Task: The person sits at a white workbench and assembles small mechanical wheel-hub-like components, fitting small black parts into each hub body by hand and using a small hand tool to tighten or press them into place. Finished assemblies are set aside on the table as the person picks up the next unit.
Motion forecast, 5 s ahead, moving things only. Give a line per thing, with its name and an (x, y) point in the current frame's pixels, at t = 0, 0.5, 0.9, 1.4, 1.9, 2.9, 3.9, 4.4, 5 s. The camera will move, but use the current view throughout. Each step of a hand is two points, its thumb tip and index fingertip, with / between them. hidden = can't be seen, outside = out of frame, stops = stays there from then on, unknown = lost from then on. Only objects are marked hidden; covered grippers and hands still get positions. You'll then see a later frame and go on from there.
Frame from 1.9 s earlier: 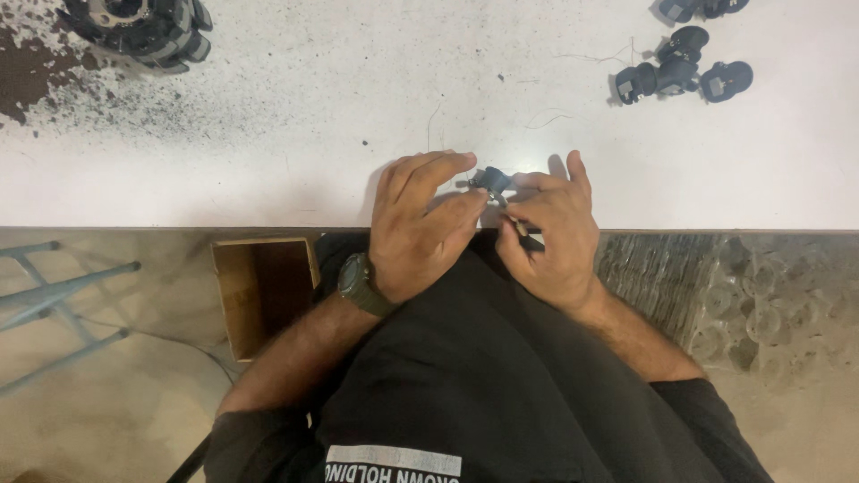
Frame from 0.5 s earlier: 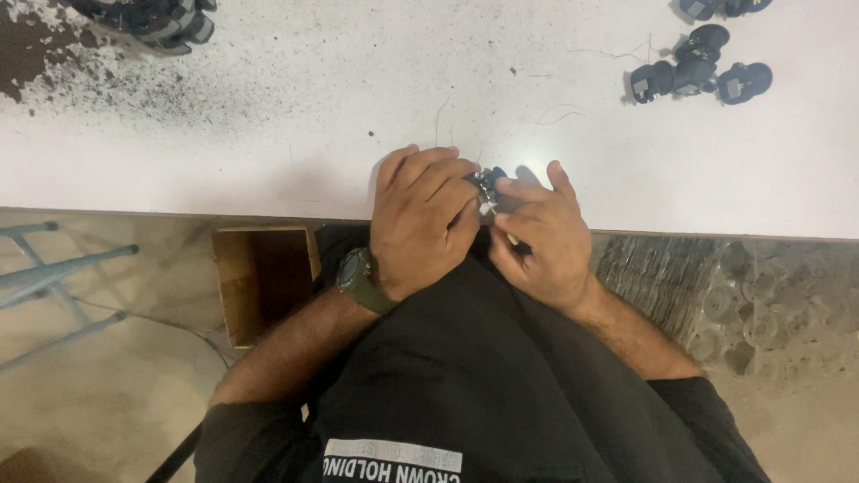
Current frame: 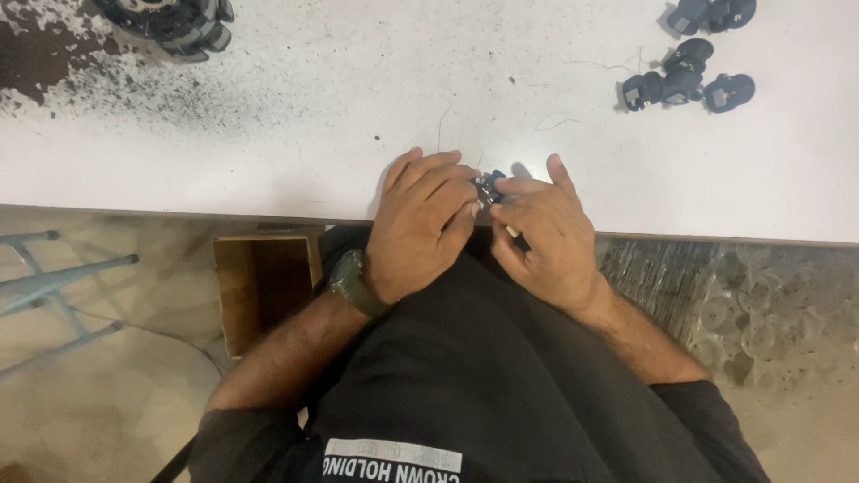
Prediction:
small blade tool with taped handle: (507, 225) (521, 168) (518, 173) (517, 175) (517, 174) (516, 226) (435, 250) (388, 264) (582, 157)
black stator hub with metal center: (161, 13) (161, 13) (161, 13) (161, 13) (161, 13) (161, 13) (161, 13) (161, 13) (314, 69)
left hand: (467, 206)/(474, 193) (472, 193)/(475, 180) (475, 201)/(473, 178) (465, 206)/(465, 205) (468, 195)/(465, 192) (485, 213)/(471, 209) (203, 227)/(192, 226) outside (375, 121)/outside
right hand: (504, 220)/(502, 215) (496, 212)/(507, 178) (492, 219)/(503, 185) (490, 218)/(504, 190) (495, 219)/(505, 186) (507, 230)/(515, 224) unknown

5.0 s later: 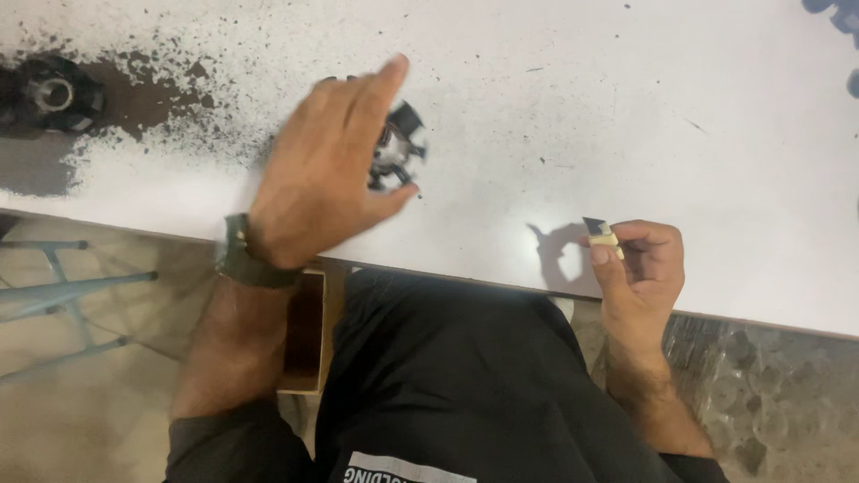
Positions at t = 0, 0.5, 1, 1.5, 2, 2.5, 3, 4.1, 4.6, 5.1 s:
small blade tool with taped handle: (603, 237) (554, 259) (530, 267) (533, 265) (535, 266) (561, 258) (546, 254) (543, 265) stops
black stator hub with metal center: (380, 145) (495, 245) (497, 246) (500, 245) (505, 247) (501, 247) (502, 250) (517, 254) stops
left hand: (422, 190)/(404, 65) (496, 273)/(509, 218) (497, 249)/(496, 235) (507, 250)/(505, 238) (502, 248)/(500, 241) (490, 232)/(485, 215) (498, 239)/(493, 224) (495, 235)/(502, 224) (499, 244)/(500, 228) (497, 254)/(500, 234)
right hand: (596, 246)/(620, 232) (551, 269)/(573, 252) (523, 266)/(535, 255) (524, 262)/(535, 254) (526, 267)/(537, 254) (551, 258)/(564, 248) (537, 249)/(548, 240) (533, 260)/(545, 252) stops

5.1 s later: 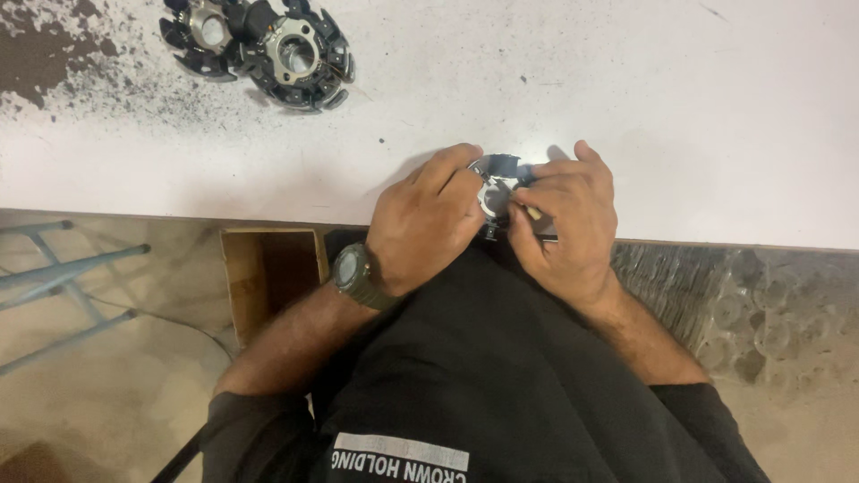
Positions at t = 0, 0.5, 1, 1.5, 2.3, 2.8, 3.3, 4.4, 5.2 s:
small blade tool with taped handle: (528, 208) (526, 207) (598, 145) (621, 147) (522, 197) (512, 203) (519, 199) (524, 186) (517, 183)
black stator hub with metal center: (497, 196) (496, 193) (559, 151) (662, 88) stops
black stator hub with metal center: (295, 55) (295, 55) (295, 55) (386, 104) (479, 181) stops
left hand: (476, 197)/(476, 174) (481, 195)/(481, 174) (398, 106)/(329, 38) (414, 143)/(420, 5) (479, 185)/(475, 158) (473, 189)/(471, 173) (478, 183)/(473, 175) (472, 173)/(468, 143) (470, 178)/(468, 161)
right hand: (515, 201)/(523, 195) (514, 201)/(521, 192) (584, 147)/(599, 138) (611, 157)/(643, 146) (513, 198)/(526, 184) (502, 201)/(511, 188) (507, 198)/(517, 185) (513, 182)/(523, 173) (506, 183)/(514, 173)

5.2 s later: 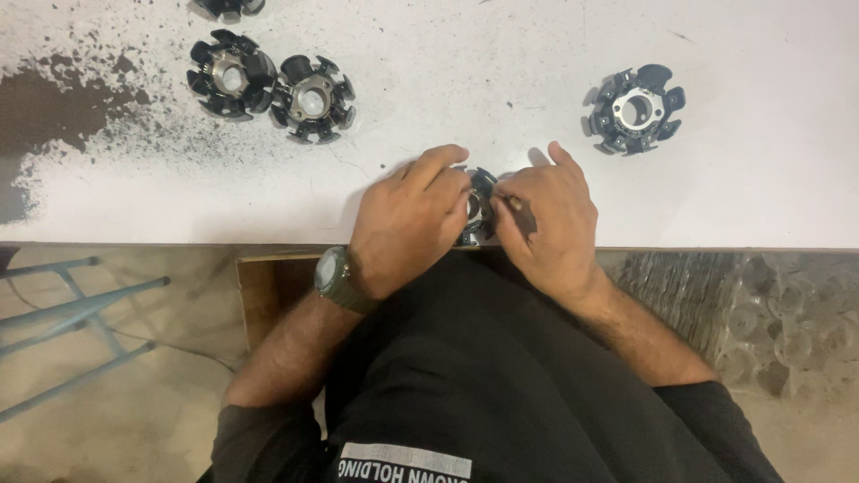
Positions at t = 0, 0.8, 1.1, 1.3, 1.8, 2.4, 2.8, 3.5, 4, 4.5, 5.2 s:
small blade tool with taped handle: (509, 201) (504, 217) (499, 219) (501, 228) (622, 156) (624, 177) (513, 208) (506, 209) (500, 208) (503, 207) (520, 196)
black stator hub with metal center: (468, 205) (474, 209) (473, 209) (475, 209) (591, 154) (618, 137) stops
black stator hub with metal center: (311, 99) (311, 99) (311, 99) (311, 99) (316, 88) (458, 203) (462, 205) (459, 201) stops
left hand: (464, 198)/(461, 183) (455, 202)/(449, 192) (454, 204)/(445, 198) (453, 207)/(446, 198) (361, 94)/(278, 45) (469, 227)/(469, 174) (453, 206)/(442, 198) (461, 204)/(457, 181) (461, 203)/(456, 193) (464, 195)/(458, 185) (443, 186)/(429, 169)
right hand: (499, 201)/(504, 192) (494, 215)/(499, 207) (490, 216)/(495, 209) (488, 213)/(490, 208) (613, 159)/(625, 153) (611, 178)/(633, 173) (502, 206)/(508, 194) (495, 209)/(502, 195) (494, 209)/(496, 194) (494, 209)/(501, 195) (512, 202)/(523, 190)

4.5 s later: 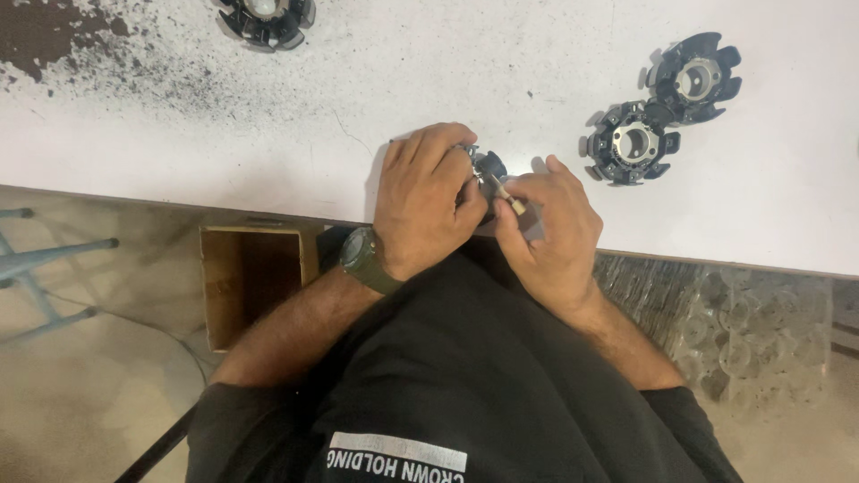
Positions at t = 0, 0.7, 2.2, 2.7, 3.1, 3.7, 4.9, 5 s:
small blade tool with taped handle: (511, 200) (530, 191) (507, 197) (508, 191) (504, 200) (498, 207) (690, 127) (691, 121)
black stator hub with metal center: (470, 185) (466, 184) (463, 192) (464, 194) (466, 197) (471, 198) (662, 129) (661, 127)
black stator hub with metal center: (264, 9) (264, 9) (264, 9) (264, 9) (264, 9) (264, 9) (400, 109) (444, 147)
left hand: (470, 184)/(466, 172) (453, 171)/(441, 152) (454, 170)/(457, 162) (455, 175)/(458, 162) (451, 170)/(450, 163) (447, 188)/(447, 178) (432, 138)/(383, 83) (474, 176)/(431, 120)
right hand: (501, 201)/(511, 188) (521, 196)/(536, 185) (495, 198)/(505, 187) (495, 192)/(505, 180) (493, 199)/(501, 189) (487, 206)/(494, 197) (682, 141)/(697, 134) (685, 140)/(700, 127)

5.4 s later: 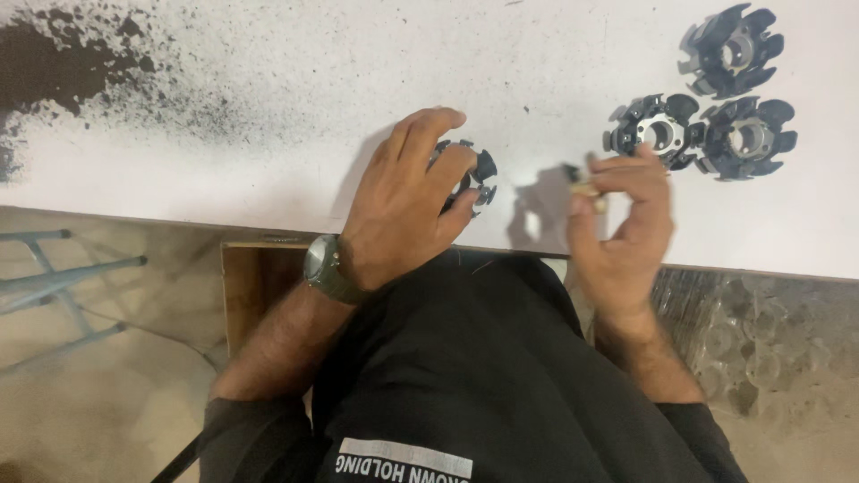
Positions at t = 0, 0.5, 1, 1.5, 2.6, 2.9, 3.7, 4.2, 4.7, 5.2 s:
small blade tool with taped handle: (581, 185) (500, 197) (500, 198) (499, 202) (503, 194) (496, 208) (496, 204) (489, 210) (636, 164) (646, 164)
black stator hub with metal center: (456, 178) (458, 178) (460, 183) (457, 183) (462, 196) (465, 198) (465, 197) (463, 197) (605, 166) (618, 167)
black stator hub with metal center: hidden hidden hidden hidden hidden hidden hidden hidden outside (454, 156)
left hand: (470, 199)/(464, 166) (461, 182)/(458, 170) (470, 185)/(466, 175) (462, 183)/(460, 176) (455, 183)/(456, 167) (451, 184)/(446, 173) (441, 193)/(437, 180) (446, 199)/(445, 181) outside (467, 198)/(447, 80)
right hand: (585, 188)/(602, 178) (493, 201)/(498, 183) (493, 198)/(497, 186) (494, 202)/(496, 190) (494, 197)/(497, 185) (488, 206)/(490, 194) (487, 203)/(489, 193) (484, 204)/(481, 191) (629, 169)/(640, 164) (640, 168)/(655, 164)

